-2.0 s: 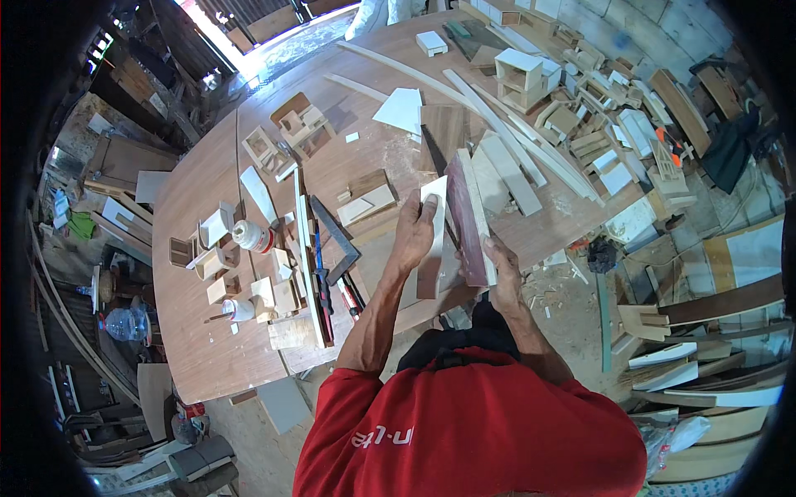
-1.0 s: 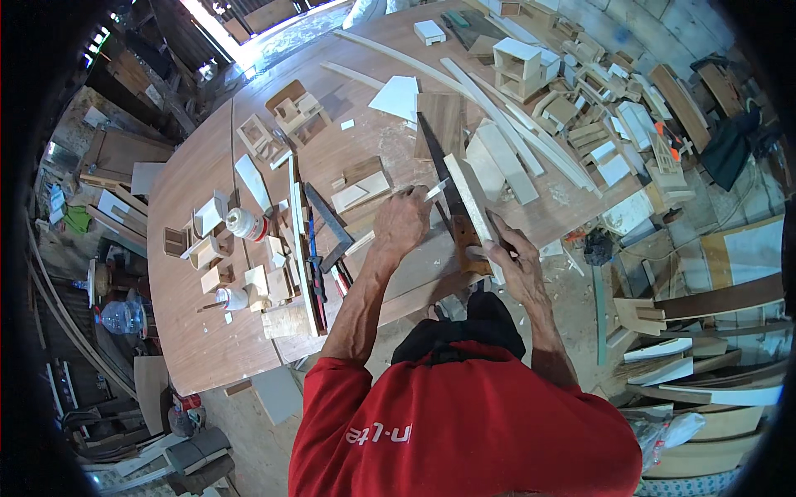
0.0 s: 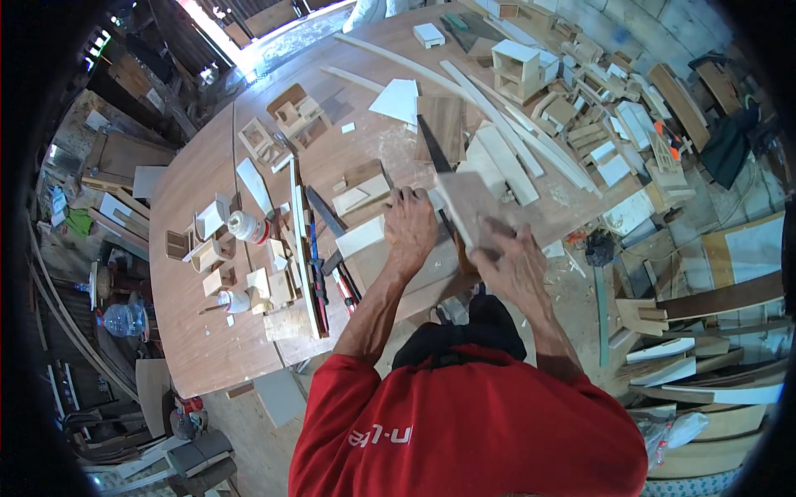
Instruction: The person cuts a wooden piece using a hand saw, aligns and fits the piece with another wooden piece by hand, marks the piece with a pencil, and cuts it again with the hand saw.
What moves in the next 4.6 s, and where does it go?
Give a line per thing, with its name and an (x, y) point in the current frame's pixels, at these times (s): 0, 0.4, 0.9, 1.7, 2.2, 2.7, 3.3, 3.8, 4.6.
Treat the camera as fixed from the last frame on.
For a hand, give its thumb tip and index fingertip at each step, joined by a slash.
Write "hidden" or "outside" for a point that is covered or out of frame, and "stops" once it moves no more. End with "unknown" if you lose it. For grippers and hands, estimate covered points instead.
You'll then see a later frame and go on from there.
long pale wooden strip with angled end: (391, 225) (395, 206) (407, 218) (412, 221) (409, 224) (425, 213) (402, 226) (415, 220) (420, 225)
flat rectangular sanding block: (476, 220) (489, 234) (488, 205) (518, 196) (521, 202) (518, 198) (469, 204) (479, 193) (524, 175)
left hand: (423, 206)/(419, 197) (423, 193)/(420, 181) (428, 208)/(427, 199) (440, 222)/(433, 216) (439, 221)/(438, 207) (440, 215)/(441, 210) (440, 211)/(435, 198) (441, 215)/(439, 204) (424, 222)/(421, 202)
right hand: (475, 250)/(488, 218) (480, 260)/(490, 235) (489, 236)/(500, 206) (507, 220)/(520, 193) (468, 227)/(459, 195) (511, 229)/(526, 197) (481, 241)/(487, 209) (486, 230)/(496, 202) (493, 244)/(499, 213)

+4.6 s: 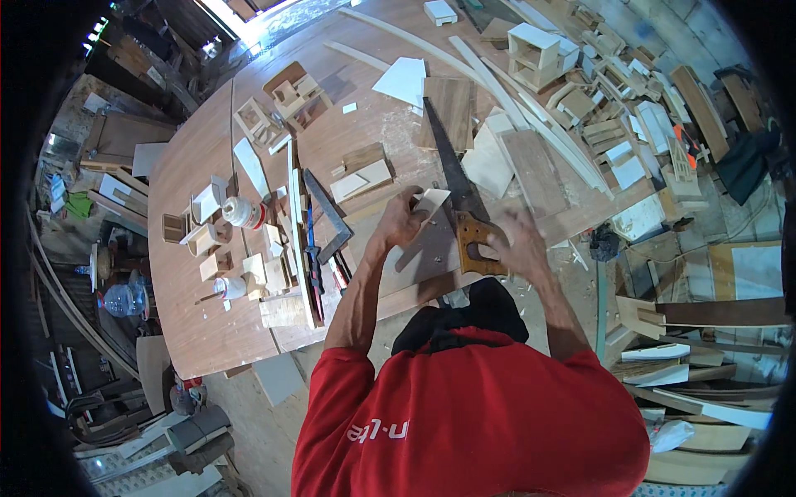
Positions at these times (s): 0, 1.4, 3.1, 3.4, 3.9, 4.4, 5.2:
long pale wooden strip with angled end: (420, 217) (411, 233) (426, 236) (429, 231) (432, 232) (435, 230) (437, 227)
short pale wooden piece with angled end: (348, 185) (352, 183) (439, 217) (435, 219) (437, 220) (441, 218) (443, 219)
left hand: (425, 214)/(424, 193) (354, 197)/(344, 175) (438, 229)/(444, 231) (443, 223)/(440, 230) (445, 228)/(443, 229) (449, 223)/(446, 229) (448, 222)/(444, 232)
right hand: (495, 242)/(504, 211) (487, 268)/(488, 248) (453, 216)/(457, 192) (451, 235)/(455, 189) (458, 230)/(461, 187) stops

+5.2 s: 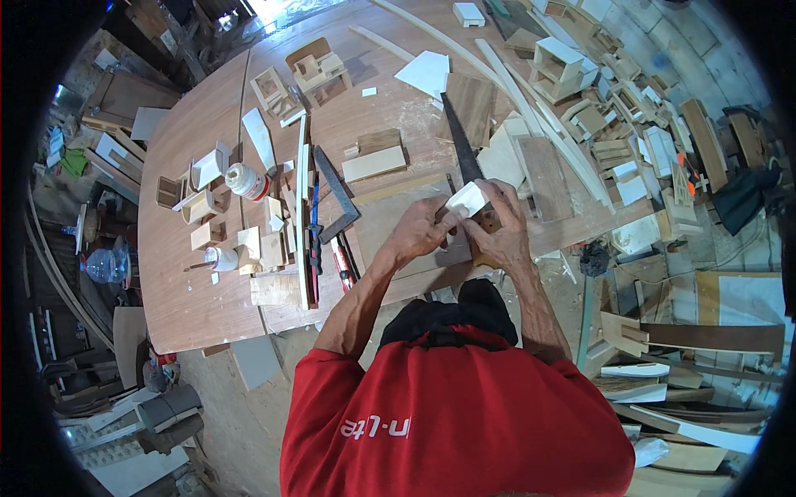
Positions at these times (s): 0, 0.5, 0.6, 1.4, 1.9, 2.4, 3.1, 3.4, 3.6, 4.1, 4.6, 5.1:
long pale wooden strip with angled end: (451, 216) (453, 208) (454, 207) (437, 231) (445, 226) (447, 229) (453, 225) (456, 222) (456, 222) (453, 226) (443, 239) (442, 233)
short pale wooden piece with angled end: (471, 203) (475, 193) (475, 191) (467, 206) (468, 221) (468, 226) (473, 217) (478, 211) (477, 211) (477, 215) (472, 226) (466, 207)
left hand: (464, 212)/(455, 222) (457, 211)/(452, 218) (456, 211)/(453, 218) (451, 202)/(455, 221) (456, 222)/(441, 231) (461, 228)/(442, 236) (459, 227)/(443, 239) (459, 224)/(446, 238) (459, 224)/(446, 239) (460, 230)/(445, 233) (468, 226)/(464, 229) (458, 197)/(466, 204)
right hand: (469, 220)/(479, 181) (486, 202)/(487, 181) (486, 202)/(486, 181) (484, 195)/(476, 182) (482, 231)/(468, 198) (479, 236)/(468, 206) (483, 229)/(483, 203) (494, 222)/(492, 203) (495, 221)/(492, 202) (493, 223)/(490, 206) (477, 220)/(477, 216) (476, 195)/(470, 205)

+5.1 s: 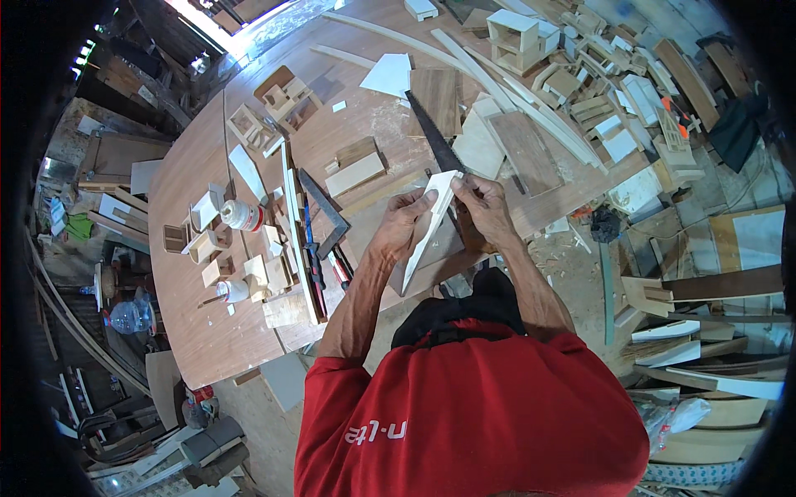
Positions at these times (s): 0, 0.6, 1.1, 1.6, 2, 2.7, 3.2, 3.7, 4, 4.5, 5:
short pale wooden piece with angled end: (444, 199) (455, 205) (453, 205) (452, 206) (453, 206) (455, 206) (459, 218) (458, 224) (458, 225) (460, 227) (459, 219)
left hand: (432, 191)/(444, 196) (443, 202)/(451, 202) (441, 204)/(449, 207) (441, 206)/(452, 205) (441, 207)/(442, 203) (443, 219)/(440, 205) (450, 243)/(450, 225) (453, 238)/(458, 208) (449, 229)/(454, 210) (450, 244)/(453, 207) (452, 235)/(439, 218)
right hand: (451, 184)/(449, 195) (457, 209)/(445, 182) (457, 205)/(446, 183) (457, 207)/(446, 184) (461, 210)/(453, 181) (469, 213)/(465, 191) (473, 222)/(469, 201) (471, 232)/(465, 211) (467, 234)/(463, 212) (470, 232)/(465, 212) (471, 229)/(473, 204)

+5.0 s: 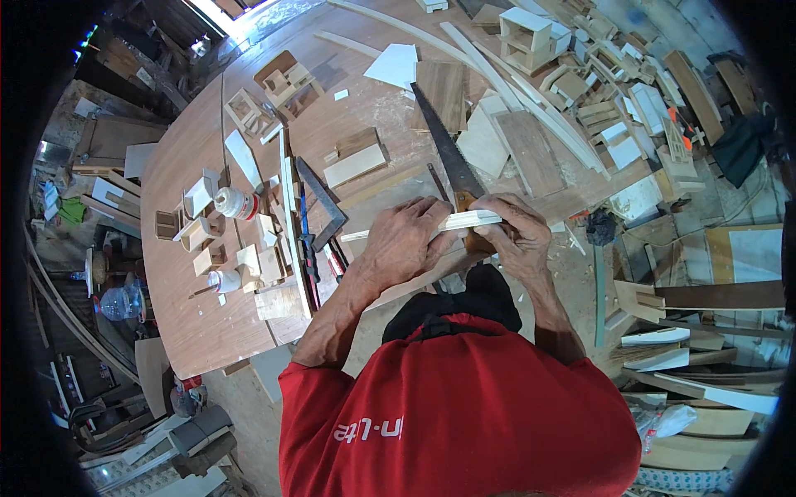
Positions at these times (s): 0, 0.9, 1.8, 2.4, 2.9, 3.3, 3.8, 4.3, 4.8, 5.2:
long pale wooden strip with angled end: (425, 227) (429, 225) (439, 225) (438, 224) (437, 220) (432, 214) (426, 211) (422, 212) (412, 220) (412, 221)
short pale wooden piece with angled end: (464, 219) (462, 210) (461, 213) (461, 212) (457, 210) (452, 201) (446, 194) (443, 196) hidden hidden
left hand: (456, 235)/(444, 216) (443, 235)/(440, 214) (448, 225)/(438, 228) (448, 228)/(437, 228) (447, 225)/(438, 226) (437, 217)/(432, 218) (426, 216)/(425, 214) (425, 216)/(424, 217) (423, 204)/(428, 209) (420, 204)/(426, 208)
right hand: (476, 230)/(479, 204) (477, 212)/(478, 192) (472, 214)/(470, 195) (470, 214)/(468, 195) (467, 212)/(465, 193) (464, 207)/(463, 190) (478, 189)/(474, 194) (458, 188)/(451, 197) (460, 188)/(451, 177) (457, 187)/(448, 178)

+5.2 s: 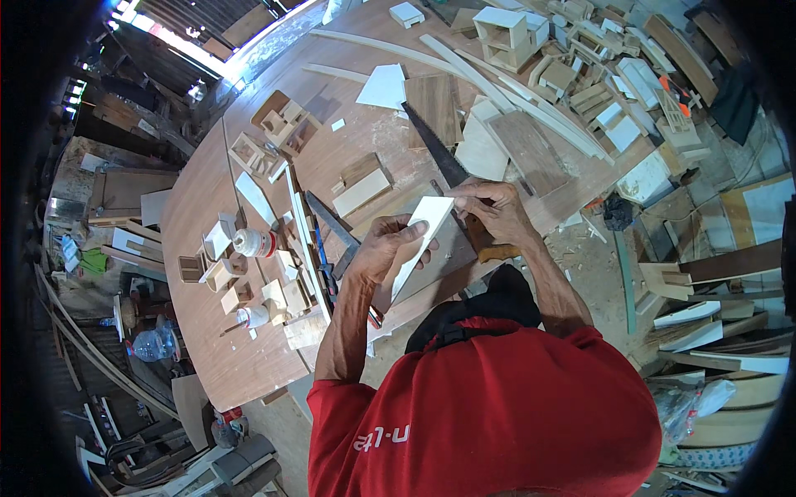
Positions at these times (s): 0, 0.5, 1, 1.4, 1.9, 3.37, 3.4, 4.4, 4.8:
left hand: (424, 224)/(431, 226) (428, 224)/(434, 228) (429, 224)/(435, 228) (430, 225)/(432, 229) (436, 229)/(431, 216) (432, 230)/(425, 213) (433, 230)/(426, 212) (439, 240)/(435, 224) (438, 237)/(432, 224)
right hand: (457, 202)/(447, 194) (460, 202)/(450, 194) (461, 203)/(452, 196) (463, 209)/(454, 197) (468, 198)/(460, 193) (471, 212)/(463, 193) (471, 210)/(462, 191) (468, 212)/(459, 208) (470, 215)/(457, 206)

